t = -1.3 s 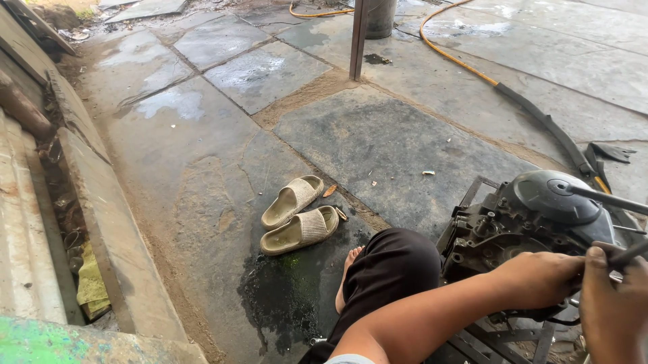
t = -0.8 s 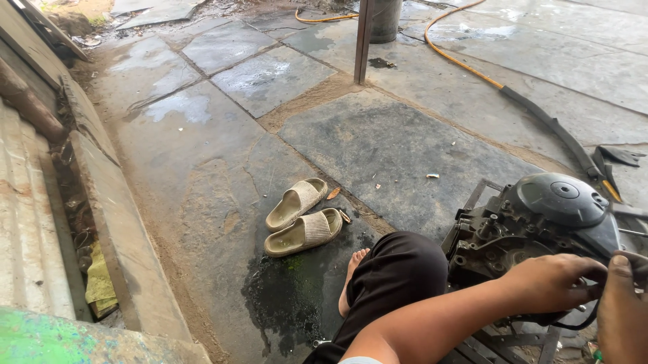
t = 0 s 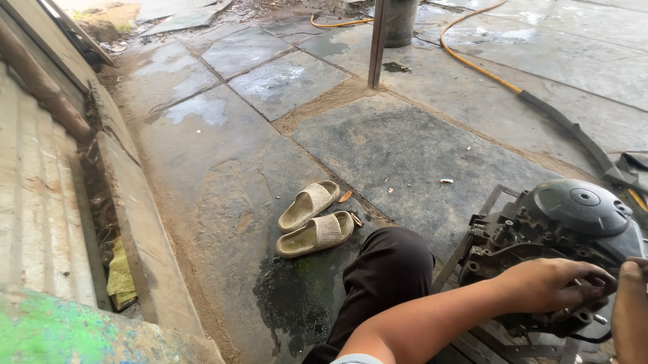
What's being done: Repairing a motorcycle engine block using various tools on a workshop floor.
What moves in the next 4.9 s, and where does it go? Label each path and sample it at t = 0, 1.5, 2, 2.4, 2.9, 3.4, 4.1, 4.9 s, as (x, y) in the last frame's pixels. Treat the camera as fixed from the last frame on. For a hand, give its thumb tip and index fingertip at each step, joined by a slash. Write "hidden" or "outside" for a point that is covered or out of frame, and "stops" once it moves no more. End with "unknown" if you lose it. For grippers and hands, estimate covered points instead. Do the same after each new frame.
T-handle socket wrench: (620, 283) (640, 274) (630, 284) outside outside outside outside outside
left hand: (598, 298)/(604, 282) (565, 321)/(569, 309) (562, 321)/(571, 310) (565, 309)/(571, 303) (556, 307)/(564, 305) (569, 305)/(580, 294) (562, 313)/(569, 311) (581, 296)/(573, 279)
right hand: (629, 281)/(623, 278) (635, 264)/(642, 278) outside/(635, 280) unknown

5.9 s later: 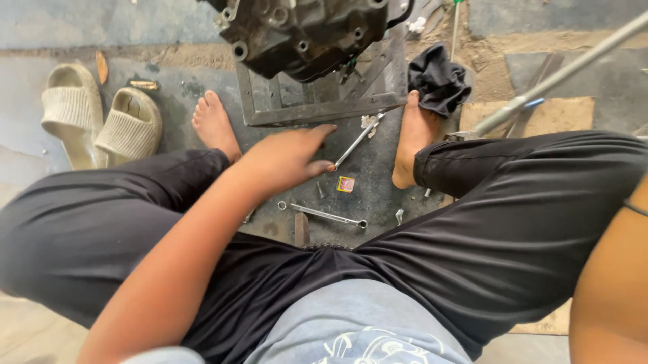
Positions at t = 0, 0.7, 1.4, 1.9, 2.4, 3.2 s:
T-handle socket wrench: hidden (489, 24) (410, 69) (384, 68) (410, 111) (422, 119)
left hand: (327, 169)/(328, 126) (238, 51)/(222, 38) (227, 32)/(206, 24) (237, 35)/(208, 10) (179, 59)/(151, 41) (207, 58)/(179, 44)

